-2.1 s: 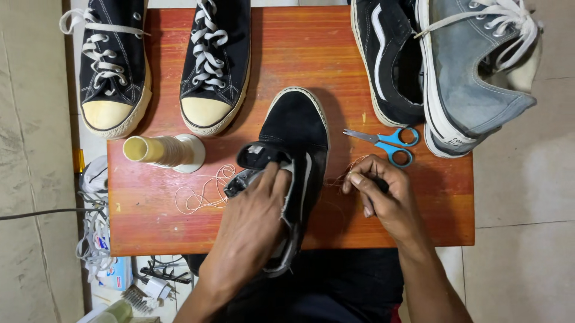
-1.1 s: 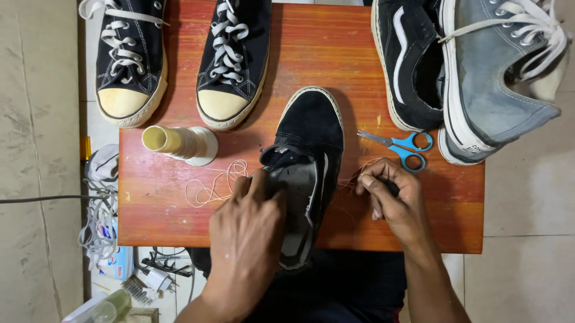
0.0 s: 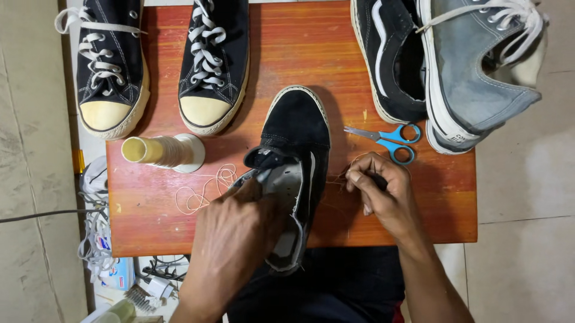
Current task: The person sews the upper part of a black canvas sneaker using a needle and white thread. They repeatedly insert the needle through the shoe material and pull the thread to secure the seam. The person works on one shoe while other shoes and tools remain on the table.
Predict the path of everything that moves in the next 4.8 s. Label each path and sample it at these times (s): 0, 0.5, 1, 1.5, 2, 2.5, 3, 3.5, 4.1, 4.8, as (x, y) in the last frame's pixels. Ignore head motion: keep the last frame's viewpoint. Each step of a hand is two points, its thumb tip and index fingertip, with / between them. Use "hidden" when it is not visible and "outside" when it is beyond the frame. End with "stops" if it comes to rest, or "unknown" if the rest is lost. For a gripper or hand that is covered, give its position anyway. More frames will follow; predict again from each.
black-handled sewing awl: (377, 180) (377, 181) (375, 187) (388, 193) (375, 191) (362, 188) (356, 188) (353, 185) (351, 175) (353, 177)
white thread: (207, 190) (207, 190) (208, 189) (217, 179) (211, 189) (211, 181) (211, 181) (211, 181) (211, 181) (185, 186)
left hand: (287, 210)/(272, 216) (276, 188)/(270, 207) (275, 183)/(275, 206) (260, 188)/(234, 223) (321, 194)/(293, 192) (298, 178)/(300, 180) (282, 175)/(275, 187) (281, 175)/(274, 186) (305, 179)/(290, 190) (275, 169)/(260, 194)
right hand: (354, 172)/(354, 180) (352, 173)/(353, 183) (347, 181)/(343, 185) (359, 186)/(350, 191) (404, 173)/(386, 171) (345, 186)/(338, 174) (335, 187)/(328, 173) (334, 183)/(326, 170) (334, 171)/(334, 170) (337, 177)/(338, 173)

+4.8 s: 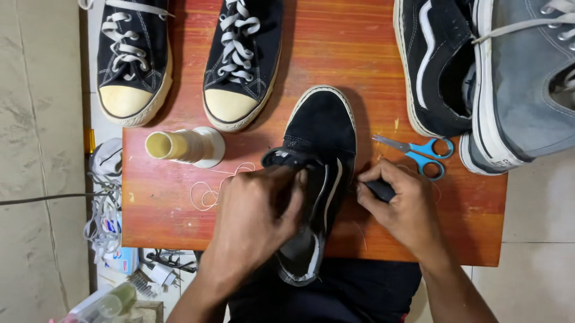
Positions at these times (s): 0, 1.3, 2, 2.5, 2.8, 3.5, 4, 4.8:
black-handled sewing awl: (379, 189) (378, 190) (379, 191) (377, 194) (383, 194) (393, 221) (381, 204) (411, 211)
white thread: (211, 191) (226, 192) (236, 192) (231, 192) (232, 192) (230, 191) stops
left hand: (303, 177)/(284, 202) (309, 194)/(318, 192) (313, 193)/(323, 198) (309, 206)/(321, 186) (306, 210)/(317, 196) (319, 206)/(319, 189) (317, 197)/(320, 187) (299, 197)/(320, 180)
right hand: (361, 188)/(363, 184) (362, 188)/(361, 185) (358, 186)/(362, 181) (370, 186)/(367, 183) (371, 186)/(381, 189) (354, 238)/(379, 219) (369, 194)/(369, 188) (407, 191)/(385, 176)

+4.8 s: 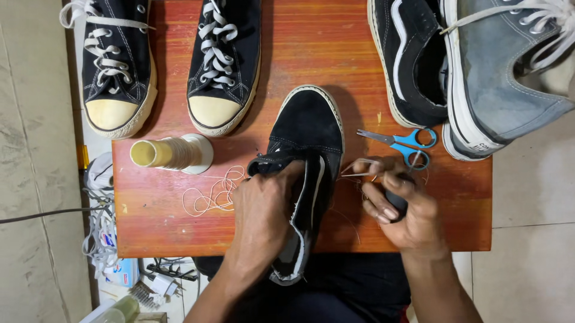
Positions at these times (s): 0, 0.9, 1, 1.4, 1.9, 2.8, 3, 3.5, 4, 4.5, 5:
black-handled sewing awl: (395, 199) (369, 190) (375, 193) (461, 234) (512, 224) (476, 205) (477, 203) (460, 209) (441, 239) (427, 243) (416, 197)
left hand: (287, 194)/(306, 176) (302, 190)/(309, 171) (299, 190)/(307, 171) (294, 202)/(303, 167) (390, 257)/(388, 236) (274, 276)/(281, 258) (348, 264)/(337, 265) (350, 265)/(324, 269) (354, 271)/(336, 268) (356, 267)/(334, 268) (302, 203)/(299, 208)
right hand: (390, 179)/(368, 167) (357, 188)/(349, 166) (354, 190)/(353, 189) (458, 214)/(458, 229) (519, 205)/(497, 205) (474, 172)/(470, 187) (454, 170)/(456, 170) (428, 182)/(430, 193) (400, 222)/(400, 229) (389, 228)/(388, 234) (390, 174)/(388, 155)

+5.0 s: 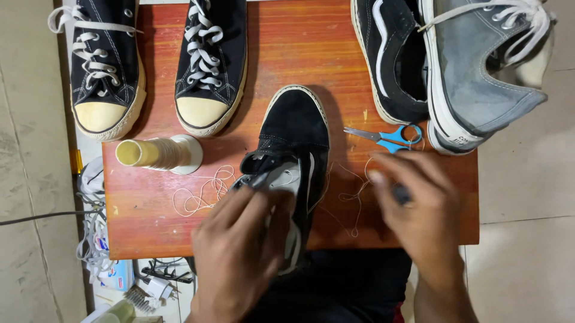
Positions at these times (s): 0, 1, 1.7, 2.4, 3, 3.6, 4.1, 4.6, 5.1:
black sneaker with white side stripe: (287, 174) (287, 175) (292, 176) (290, 178) (291, 178) (300, 177) (299, 174) (289, 172) (284, 171)
black-handled sewing awl: (400, 193) (385, 190) (380, 177) (379, 178) (392, 180) (404, 193) (370, 192) (367, 193) (359, 191)
white thread: (205, 193) (206, 193) (189, 200) (207, 193) (206, 193) (192, 202) (206, 191) stops
left hand: (286, 201)/(283, 206) (276, 199)/(286, 184) (248, 184)/(249, 186) (291, 190)/(271, 210) (295, 185)/(274, 204) (288, 173)/(281, 133) (355, 202)/(329, 137) (297, 183)/(306, 144) (291, 183)/(300, 145)
right hand: (374, 172)/(372, 153) (367, 170)/(365, 180) (360, 166)/(361, 174) (358, 167)/(356, 179) (370, 171)/(368, 181) (388, 178)/(390, 173) (354, 188)/(354, 171) (345, 191)/(344, 181) (336, 186)/(335, 178)

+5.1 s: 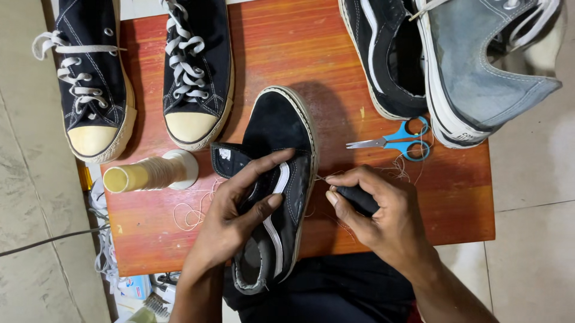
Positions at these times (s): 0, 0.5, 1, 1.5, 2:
black sneaker with white side stripe: (274, 184) (280, 184) (284, 184) (277, 187) (289, 186)
black-handled sewing awl: (355, 197) (359, 190) (349, 183) stops
left hand: (281, 197)/(290, 154) (297, 194)/(312, 153) (298, 197)/(321, 155) (263, 189)/(273, 174) (272, 216)/(270, 213)
right hand: (330, 194)/(329, 186) (338, 185)/(339, 181) (332, 173)/(336, 178) (339, 180)/(335, 179) (333, 181)/(334, 182)

